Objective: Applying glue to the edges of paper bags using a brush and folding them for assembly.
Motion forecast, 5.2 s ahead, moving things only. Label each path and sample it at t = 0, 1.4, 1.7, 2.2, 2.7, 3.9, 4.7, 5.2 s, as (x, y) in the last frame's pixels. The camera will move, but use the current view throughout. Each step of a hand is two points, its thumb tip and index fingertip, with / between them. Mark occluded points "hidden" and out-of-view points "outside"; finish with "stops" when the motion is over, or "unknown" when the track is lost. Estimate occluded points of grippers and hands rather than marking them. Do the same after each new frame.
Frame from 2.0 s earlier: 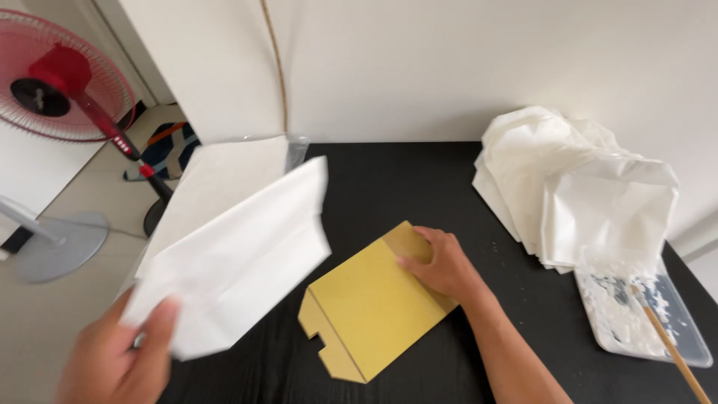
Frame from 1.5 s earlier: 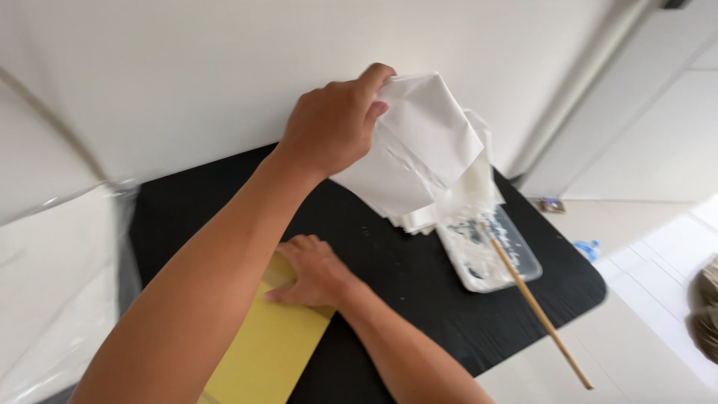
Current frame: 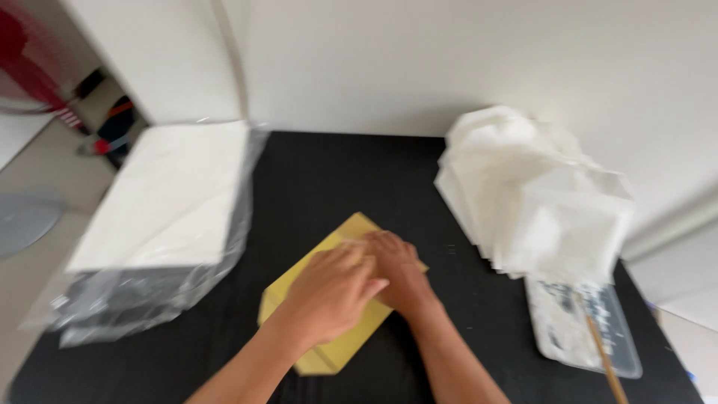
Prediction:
yellow cardboard template: (342, 292) (300, 332) (326, 303) (330, 294) (332, 293) (327, 304) (335, 307) (331, 311)
white paper sheet: (168, 196) (168, 196) (168, 196) (168, 196) (171, 201) (72, 341) outside outside
left hand: (386, 287)/(377, 270) outside/(288, 394) outside/(254, 380) (140, 311)/(141, 276) (153, 283)/(187, 261) outside/(96, 403) outside outside
right hand: (358, 273)/(365, 242) (347, 318)/(382, 312) (353, 301)/(358, 282) (345, 299)/(358, 279) (350, 299)/(359, 280) (340, 307)/(351, 289) outside/(328, 382) outside/(375, 392)

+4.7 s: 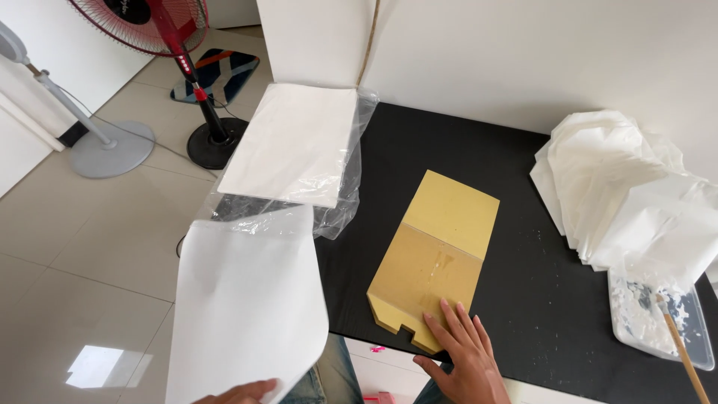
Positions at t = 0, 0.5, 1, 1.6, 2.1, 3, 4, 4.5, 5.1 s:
yellow cardboard template: (438, 254) (464, 247) (496, 206) (445, 233) (444, 244) (450, 240) (443, 245) stops
white paper sheet: (247, 309) (303, 332) (390, 296) (368, 288) (407, 333) (439, 335) (421, 339) stops
left hand: outside (335, 336)/(346, 340) (472, 267)/(472, 286) (361, 312)/(354, 271) (383, 290)/(387, 259) (403, 296)/(389, 246) (397, 295)/(391, 256) (398, 294)/(393, 253) (397, 293)/(396, 247)
right hand: (416, 357)/(426, 311) (499, 334)/(496, 313) (584, 290)/(572, 273) (458, 326)/(461, 299) (456, 337)/(457, 314) (466, 339)/(464, 315) (459, 340)/(462, 311) (455, 340)/(462, 310) (453, 336)/(463, 308)

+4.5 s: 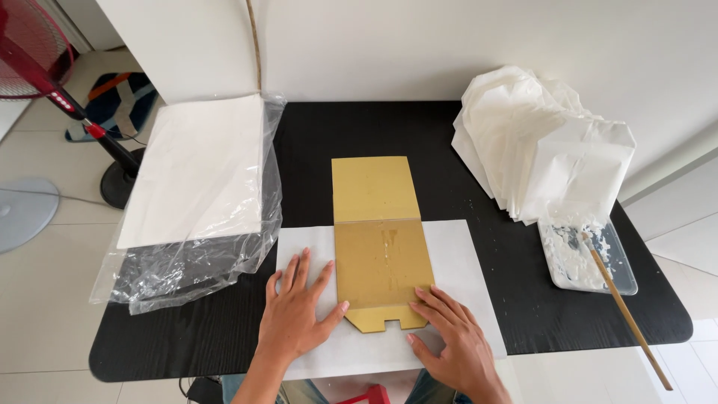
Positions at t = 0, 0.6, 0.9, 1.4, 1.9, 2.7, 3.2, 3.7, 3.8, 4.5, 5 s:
yellow cardboard template: (379, 239) (419, 91) (406, 157) (396, 332) (392, 341) (372, 231) (368, 219) (383, 215) (384, 217) (388, 228) (408, 219)
white paper sheet: (381, 339) (381, 339) (381, 339) (381, 339) (381, 339) (381, 339) (318, 309) (321, 303) (321, 305) (351, 298) (381, 299)
left hand: (344, 306)/(331, 264) (345, 304)/(332, 258) (344, 306)/(331, 262) (344, 312)/(328, 270) (340, 317)/(323, 274) (288, 366)/(271, 308) (292, 285)/(305, 270) (298, 269)/(298, 251) (298, 268)/(302, 249) (350, 261)/(339, 249) (359, 285)/(345, 247)
right hand: (410, 338)/(411, 305) (408, 333)/(413, 301) (410, 339)/(413, 302) (410, 348)/(411, 312) (411, 354)/(410, 312) (416, 342)/(408, 312) (420, 341)/(412, 321) (420, 336)/(413, 324) (421, 336)/(413, 324) (420, 329)/(413, 314) (420, 332)/(415, 310)

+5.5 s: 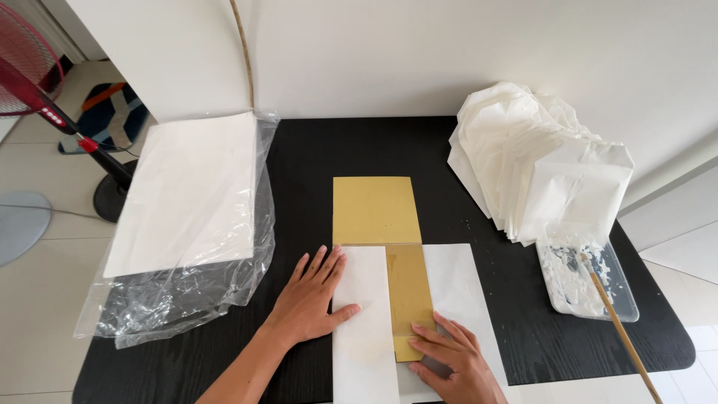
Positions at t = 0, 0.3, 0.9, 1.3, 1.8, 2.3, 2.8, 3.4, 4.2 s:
yellow cardboard template: (393, 258) (381, 247) (386, 248) (374, 248) (352, 242) stops
white paper sheet: (377, 323) (378, 325) (379, 325) (380, 323) (382, 325) (379, 319) (379, 324) (378, 314) (374, 287)
left hand: (358, 305)/(343, 255) (359, 305)/(342, 254) (360, 304)/(343, 254) (364, 297)/(341, 252) (371, 299)/(361, 267) (389, 333)/(359, 267) (384, 353)/(362, 295) outside/(357, 381) (366, 292)/(350, 243)
right hand: (414, 366)/(410, 339) (416, 363)/(410, 347) (418, 369)/(409, 352) (415, 368)/(410, 352) (415, 369)/(409, 354) (392, 285)/(386, 266) (371, 281)/(367, 250) (369, 272)/(362, 243) (402, 242)/(408, 215)

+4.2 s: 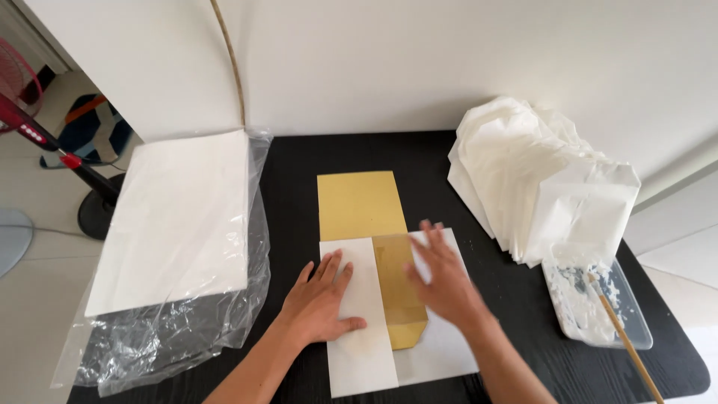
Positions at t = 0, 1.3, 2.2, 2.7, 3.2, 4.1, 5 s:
yellow cardboard template: (384, 251) (384, 251) (384, 251) (363, 205) stops
white paper sheet: (376, 312) (370, 315) (379, 313) (381, 297) (383, 291) (388, 303) (388, 302)
left hand: (369, 320)/(350, 266) (373, 295)/(362, 258) (380, 290)/(376, 259) (386, 300)/(376, 260) (387, 301)/(385, 265) (383, 285)/(377, 245) (393, 290)/(390, 253)
right hand: (405, 265)/(410, 235) (399, 269)/(404, 284) (409, 254)/(406, 242) (391, 197)/(412, 193) (395, 193)/(407, 206) (407, 235)/(412, 223) (404, 212)/(413, 213)

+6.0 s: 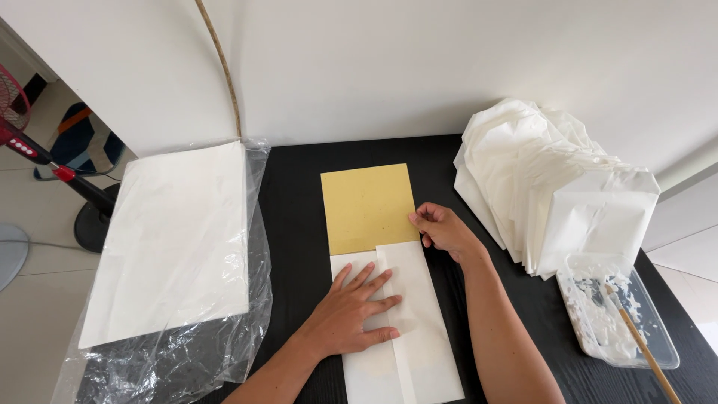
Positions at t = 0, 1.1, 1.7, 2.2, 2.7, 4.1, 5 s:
yellow cardboard template: (370, 220) (373, 213) (412, 273) stops
white paper sheet: (402, 321) (399, 313) (390, 317) (388, 319) (388, 316) (393, 309) (392, 306)
left hand: (398, 331)/(401, 298) (394, 324)/(395, 285) (387, 278)/(374, 246) (420, 252)/(416, 223) (414, 242)/(414, 221) (356, 286)/(351, 253) (387, 280)/(383, 246)
right hand: (410, 214)/(420, 225) (415, 215)/(426, 212) (459, 327)/(478, 296) (486, 306)/(484, 326) (485, 304)/(491, 328) (474, 287)/(467, 266) (397, 305)/(402, 268)

